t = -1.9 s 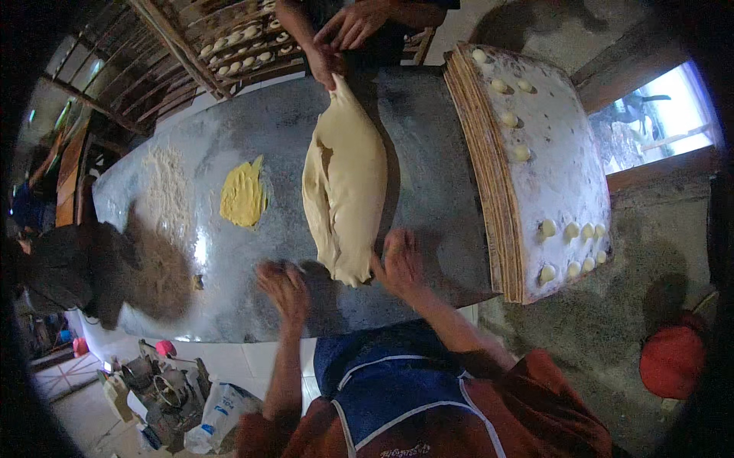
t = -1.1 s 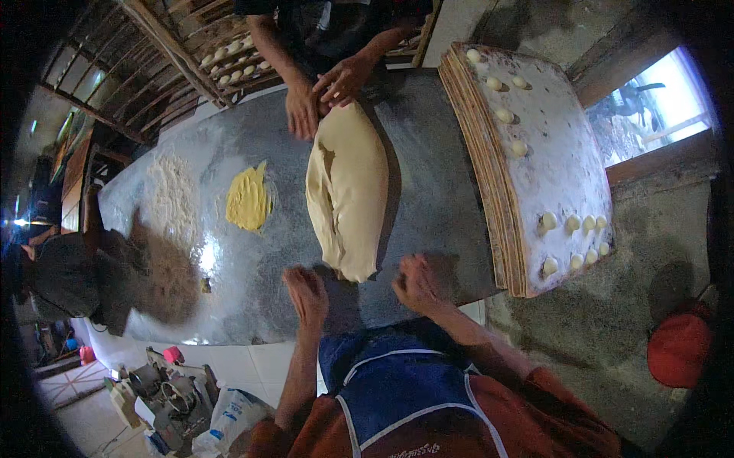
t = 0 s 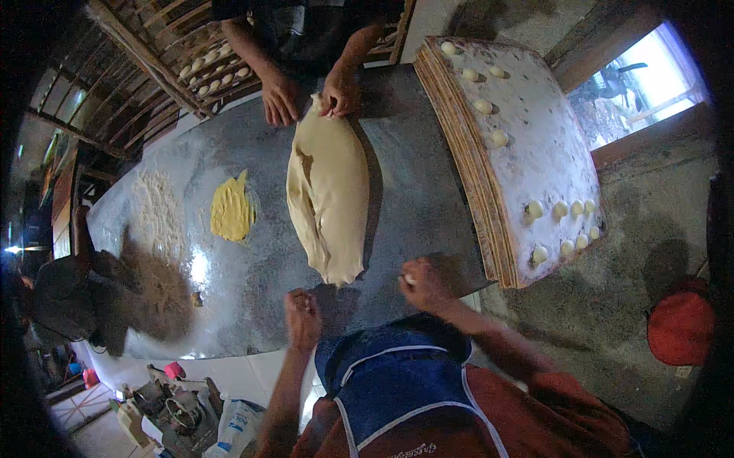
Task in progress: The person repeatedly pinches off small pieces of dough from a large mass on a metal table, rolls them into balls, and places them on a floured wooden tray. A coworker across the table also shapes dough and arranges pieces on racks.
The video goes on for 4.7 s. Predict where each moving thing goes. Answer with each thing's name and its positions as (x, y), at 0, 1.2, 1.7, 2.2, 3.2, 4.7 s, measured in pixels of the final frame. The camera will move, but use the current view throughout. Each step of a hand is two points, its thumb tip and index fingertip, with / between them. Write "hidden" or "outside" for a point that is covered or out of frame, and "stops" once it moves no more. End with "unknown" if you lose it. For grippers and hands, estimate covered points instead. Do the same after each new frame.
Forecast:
small dough ball: (304, 307) (550, 185) (598, 200) stops
small dough ball: (409, 278) (536, 272) (601, 226) stops
small dough ball: hidden hidden hidden hidden (347, 302) (277, 276)
small dough ball: hidden hidden hidden hidden (348, 300) (405, 234)
left hand: (309, 292)/(300, 290) (539, 203)/(570, 177) (589, 208)/(611, 179) (339, 287)/(319, 280) (357, 284)/(359, 283) (293, 272)/(282, 268)
right hand: (399, 280)/(405, 270) (534, 271)/(549, 253) (603, 250)/(627, 261) (452, 307)/(448, 299) (325, 323)/(319, 313) (390, 246)/(398, 235)

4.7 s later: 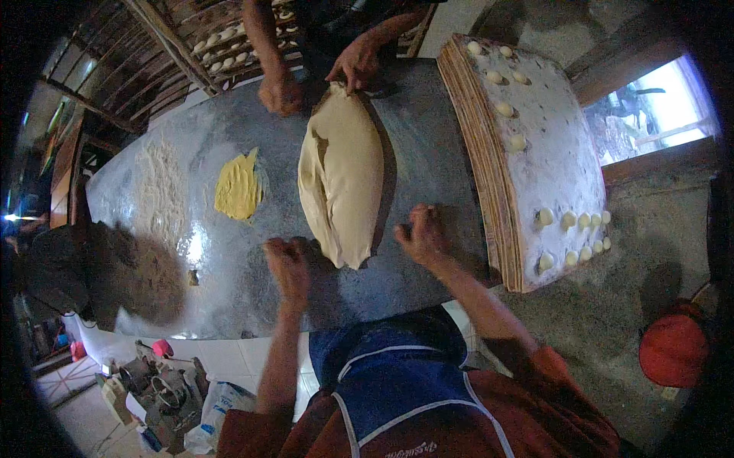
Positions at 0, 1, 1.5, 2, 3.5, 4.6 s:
small dough ball: (283, 256) (273, 293) (551, 168) (538, 180) stops
small dough ball: (417, 229) (427, 258) (613, 181) (559, 181) stops
small dough ball: hidden hidden hidden hidden (331, 310) (289, 265)
small dough ball: hidden hidden hidden hidden (370, 301) (410, 236)
left hand: (300, 254)/(290, 249) (286, 303)/(290, 290) (540, 182)/(559, 142) (363, 287)/(342, 260) (355, 333)/(356, 325) (308, 263)/(298, 262)
right hand: (402, 239)/(411, 228) (421, 257)/(425, 252) (613, 185)/(649, 180) (536, 256)/(557, 233) (347, 310)/(342, 296) (401, 239)/(410, 226)

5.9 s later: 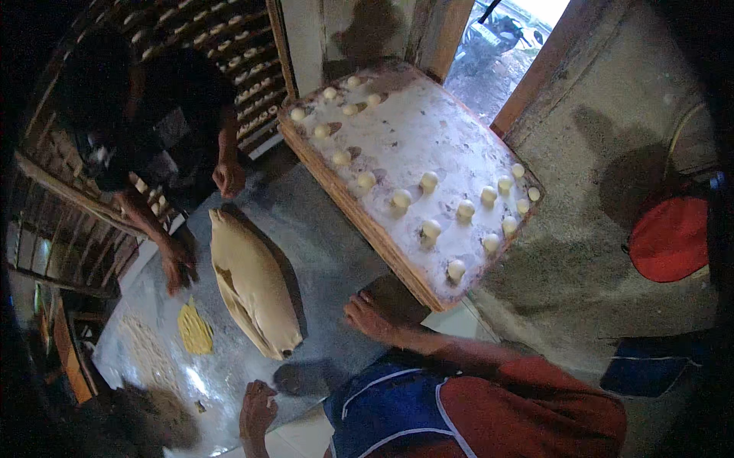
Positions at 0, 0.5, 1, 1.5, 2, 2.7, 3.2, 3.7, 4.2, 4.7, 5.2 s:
small dough ball: (267, 401) (369, 105) (379, 136) stops
small dough ball: (359, 309) (424, 130) (401, 154) stops
small dough ball: hidden hidden hidden hidden hidden (297, 398) (290, 389) (249, 379) (276, 391) (260, 414) (426, 132)
small dough ball: hidden hidden hidden hidden hidden (304, 359) (358, 345) (361, 299) (347, 329) (356, 310) (463, 160)
left hand: (275, 404)/(273, 394) (374, 120)/(371, 79) (307, 350)/(319, 363) (302, 334)/(318, 334) (291, 321)/(314, 324) (327, 399)/(323, 396) (292, 377)/(272, 377) (259, 373)/(249, 373) (271, 382)/(268, 384) (272, 412)/(268, 403) (428, 140)/(430, 99)
right hand: (354, 328)/(353, 316) (427, 135)/(456, 98) (352, 316)/(352, 309) (318, 354)/(312, 336) (309, 351)/(326, 346) (294, 373)/(298, 370) (341, 356)/(343, 340) (340, 310)/(345, 301) (337, 331)/(342, 323) (353, 322)/(353, 313) (471, 165)/(510, 122)

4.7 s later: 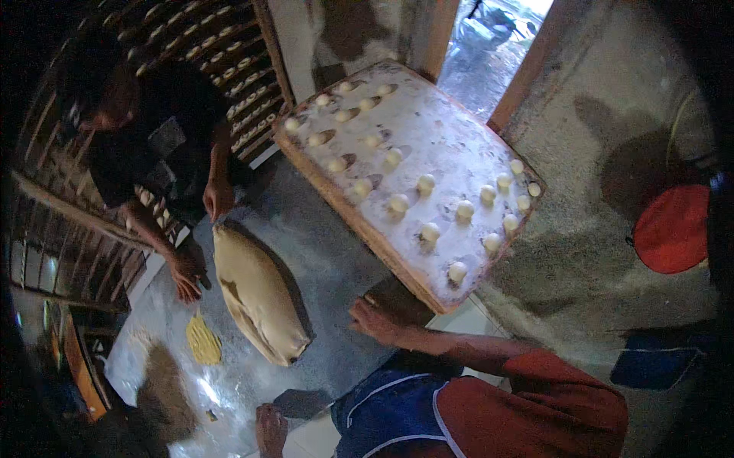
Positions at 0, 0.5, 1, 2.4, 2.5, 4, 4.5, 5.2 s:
small dough ball: (272, 421) (422, 135) (433, 145) stops
small dough ball: (362, 315) (463, 159) (456, 170) stops
small dough ball: hidden hidden hidden (370, 403) (368, 406) (271, 383) (278, 409) (449, 137)
small dough ball: hidden hidden hidden (299, 397) (304, 394) (347, 315) (376, 316) (484, 149)
left hand: (283, 418)/(279, 409) (423, 143)/(423, 101) (362, 347)/(343, 338) (348, 399)/(349, 391) (343, 404)/(345, 395) (278, 380)/(270, 379) (285, 406)/(278, 396) (454, 141)/(464, 107)
right hand: (359, 327)/(358, 319) (465, 168)/(502, 120) (456, 267)/(475, 237) (295, 402)/(294, 400) (300, 401)/(298, 400) (345, 318)/(346, 312) (356, 326)/(359, 317) (484, 159)/(525, 120)

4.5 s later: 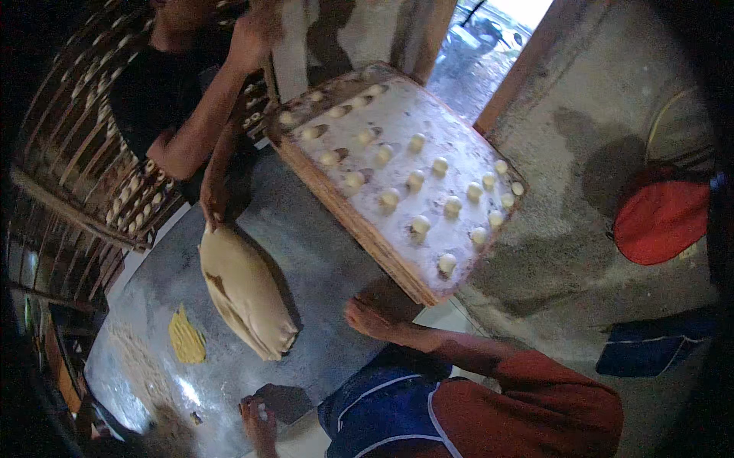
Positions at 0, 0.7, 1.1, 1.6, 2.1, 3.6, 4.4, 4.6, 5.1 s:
small dough ball: (263, 411) (435, 135) stops
small dough ball: (359, 313) (471, 145) (459, 160) stops
small dough ball: hidden hidden hidden hidden (308, 349) (263, 394) (253, 403) (262, 408) (428, 122)
small dough ball: hidden hidden hidden hidden (350, 420) (362, 317) (339, 301) (365, 313) (440, 224)
left hand: (270, 407)/(262, 397) (438, 141)/(449, 108) (337, 344)/(319, 339) (309, 360)/(301, 355) (299, 338)/(310, 337) (259, 383)/(253, 383) (257, 394)/(250, 393) (265, 405)/(259, 399) (436, 137)/(437, 95)
right hand: (340, 322)/(343, 313) (468, 157)/(507, 122) (412, 294)/(420, 272) (294, 336)/(302, 346) (331, 421)/(322, 411) (343, 324)/(345, 312) (338, 308)/(339, 301) (348, 322)/(351, 319) (434, 223)/(447, 197)

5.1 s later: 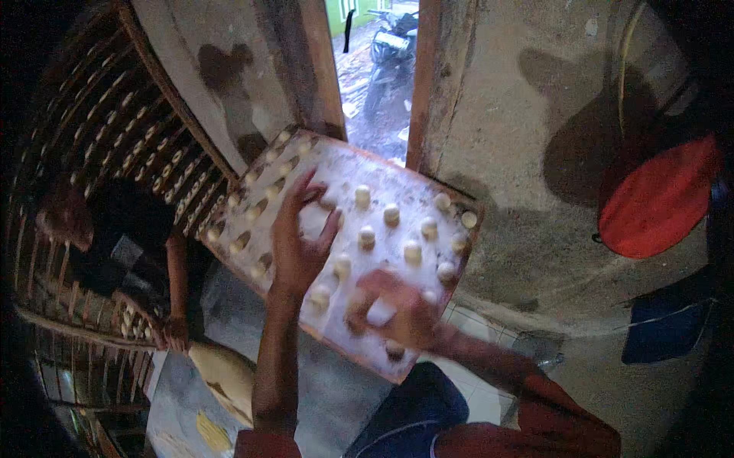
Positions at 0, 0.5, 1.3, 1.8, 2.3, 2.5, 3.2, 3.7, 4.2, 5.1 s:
large dough mass: (226, 378) (226, 378) (234, 394) stops
small dough ball: (326, 204) (369, 182) stops
small dough ball: (376, 309) (405, 196) (405, 196) (405, 196) (405, 196) (405, 196) (405, 196) (405, 196) (405, 196) hidden
small dough ball: hidden hidden hidden (297, 431) outside outside (293, 453) outside outside (313, 180)
small dough ball: hidden hidden hidden outside (283, 456) (347, 424) (322, 397) (350, 392) (316, 393) (315, 98)
left hand: (339, 218)/(317, 175) (369, 223)/(353, 189) (301, 445)/(288, 440) (284, 421)/(295, 416) outside outside (290, 445)/(285, 447) (293, 457)/outside outside (317, 186)/(299, 148)
right hand: (362, 318)/(365, 290) (412, 232)/(444, 188) (283, 425)/(289, 434) outside outside (342, 433)/(339, 427) (317, 404)/(317, 397) (337, 396)/(338, 388) (321, 396)/(324, 392) (308, 127)/(348, 63)

